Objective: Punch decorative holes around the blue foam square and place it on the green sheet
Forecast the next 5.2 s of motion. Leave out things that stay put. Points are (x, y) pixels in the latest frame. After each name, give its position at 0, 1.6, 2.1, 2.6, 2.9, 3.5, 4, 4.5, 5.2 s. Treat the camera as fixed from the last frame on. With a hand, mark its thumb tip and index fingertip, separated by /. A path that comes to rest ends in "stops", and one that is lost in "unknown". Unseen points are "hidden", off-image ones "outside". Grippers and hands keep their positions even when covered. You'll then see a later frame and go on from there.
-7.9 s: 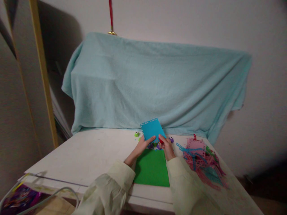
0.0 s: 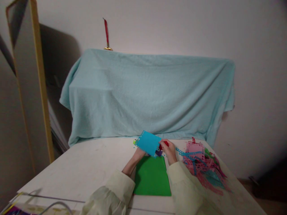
blue foam square: (148, 143) (151, 139) (148, 152) (148, 154) (156, 158) (156, 159) (153, 156) (158, 148) (151, 144)
right hand: (161, 141)/(161, 142) (162, 141)/(161, 142) (157, 144)/(157, 145) (157, 144)/(156, 145) (156, 143)/(156, 142) (156, 143)/(156, 143) (157, 142)/(157, 142) (166, 139)/(165, 138) (160, 141)/(161, 142)

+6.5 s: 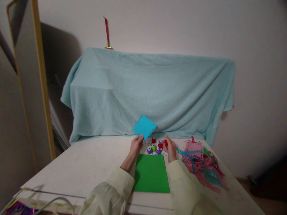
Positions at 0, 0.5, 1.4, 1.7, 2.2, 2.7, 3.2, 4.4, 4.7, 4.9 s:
blue foam square: (144, 127) (142, 127) (148, 131) (147, 130) (147, 131) (148, 132) (148, 132) (151, 134) stops
red craft punch: (166, 144) (149, 154) (150, 161) stops
green craft punch: (154, 148) (154, 146) (154, 143) (161, 137) (159, 139) (157, 140) (158, 140) (159, 144) stops
left hand: (145, 136)/(145, 137) (146, 137)/(145, 136) (146, 136)/(146, 138) (145, 136)/(146, 135) (148, 138)/(147, 139) (147, 137)/(146, 137) (146, 137)/(146, 138) (150, 140)/(148, 144) stops
right hand: (166, 137)/(163, 143) (144, 159)/(148, 152) (155, 145)/(154, 140) (159, 140)/(161, 135) (157, 142)/(159, 136) (155, 143)/(155, 139) (155, 143)/(156, 139) (158, 140)/(159, 145) stops

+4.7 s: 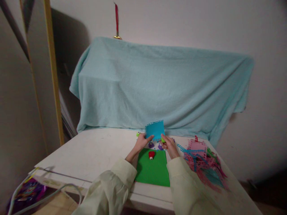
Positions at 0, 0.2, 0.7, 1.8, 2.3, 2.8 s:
left hand: (154, 136)/(151, 140) (154, 136)/(151, 140) (154, 135)/(153, 137) (161, 139)/(160, 146) (156, 135)/(154, 144) unknown
right hand: (162, 135)/(162, 141) (162, 136)/(161, 141) (162, 136)/(161, 142) (158, 137)/(156, 140) (158, 136)/(155, 139) (161, 135)/(156, 142)

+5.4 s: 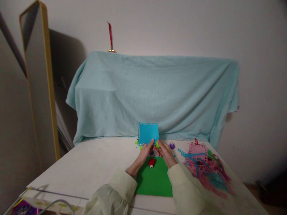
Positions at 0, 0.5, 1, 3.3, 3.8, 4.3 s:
green craft punch: (157, 145) (157, 146) (157, 146) (163, 145) stops
right hand: (158, 141)/(155, 146) (157, 142)/(155, 145) (157, 143)/(155, 146) (166, 137)/(160, 147) (166, 138)/(161, 144) (164, 138)/(163, 144)

